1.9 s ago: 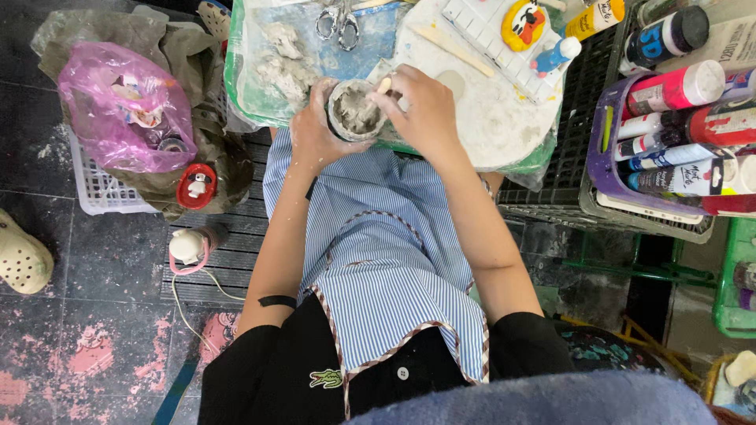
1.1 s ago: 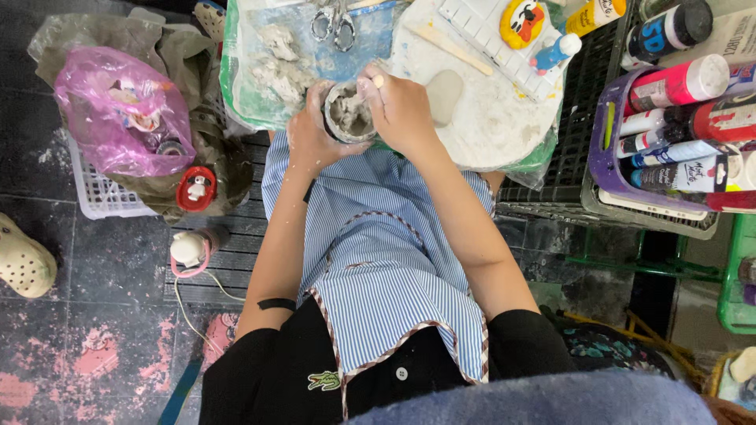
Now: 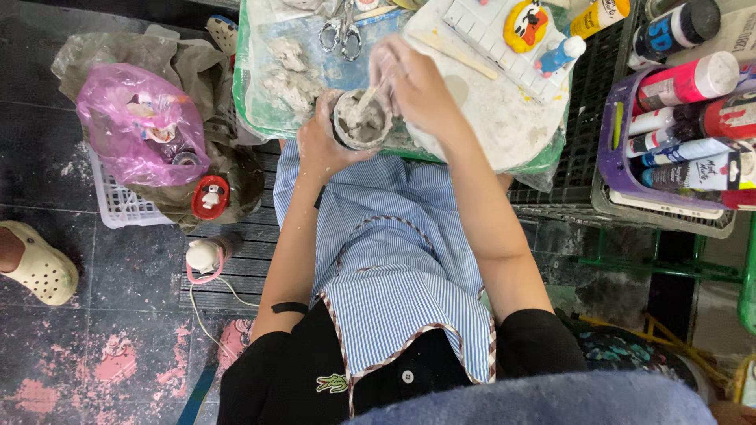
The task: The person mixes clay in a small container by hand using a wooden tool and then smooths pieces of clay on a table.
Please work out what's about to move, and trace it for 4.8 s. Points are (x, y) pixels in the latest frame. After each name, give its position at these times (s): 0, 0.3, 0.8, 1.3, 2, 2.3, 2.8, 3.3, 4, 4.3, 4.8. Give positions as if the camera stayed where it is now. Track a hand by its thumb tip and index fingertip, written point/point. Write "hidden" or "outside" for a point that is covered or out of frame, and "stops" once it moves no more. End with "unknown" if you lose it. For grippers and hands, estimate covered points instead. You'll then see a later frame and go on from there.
clay-coated wooden mixing stick: (367, 98) (377, 101) (380, 102) (358, 104) (370, 97) (364, 104) (386, 99) (384, 116) (385, 101) (374, 113) (367, 113)
right hand: (388, 61)/(374, 60) (395, 64)/(386, 74) (391, 89)/(381, 95) (356, 97)/(358, 97) (362, 96)/(360, 92) (356, 115)/(365, 108) (414, 58)/(403, 70) (398, 86)/(393, 89) (416, 74)/(405, 83) (386, 84)/(380, 87) (377, 85)/(371, 78)

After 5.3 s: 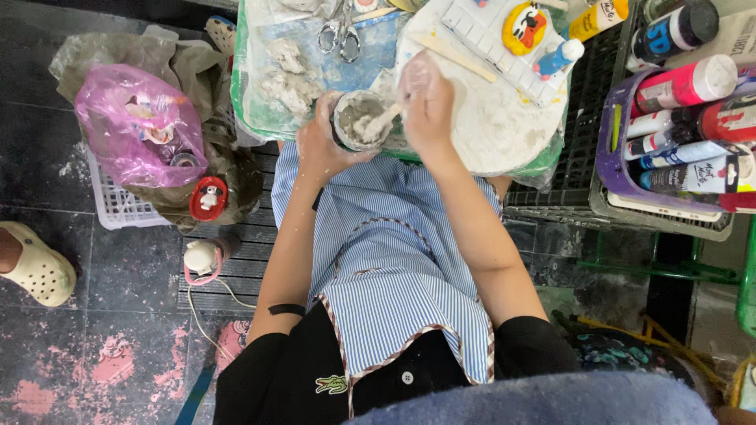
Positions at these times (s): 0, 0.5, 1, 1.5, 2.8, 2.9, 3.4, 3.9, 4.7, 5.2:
clay-coated wooden mixing stick: (386, 117) (369, 119) (362, 102) (346, 97) (384, 102) (387, 100) (360, 103) (389, 111) (392, 126) (391, 117)
right hand: (417, 72)/(405, 79) (372, 122)/(365, 120) (352, 67)/(362, 71) (335, 85)/(345, 86) (390, 91)/(383, 84) (399, 71)/(393, 86) (363, 73)/(355, 94) (420, 73)/(409, 103) (416, 106)/(401, 135) (435, 94)/(412, 119)

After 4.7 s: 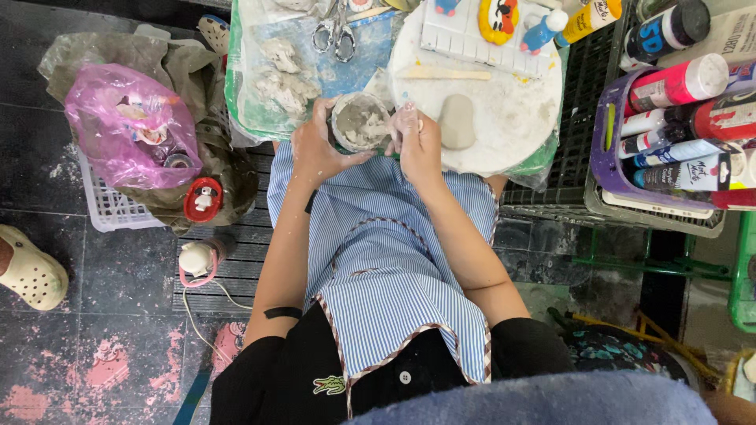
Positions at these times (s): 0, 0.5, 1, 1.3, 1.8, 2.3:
clay-coated wooden mixing stick: (387, 126) (386, 117) (386, 114) (383, 116) (373, 142) (380, 140)
right hand: (411, 106)/(397, 135) (430, 94)/(408, 119) (448, 95)/(426, 116) (402, 113)/(395, 107) (380, 160)/(388, 147) (394, 153)/(387, 137)

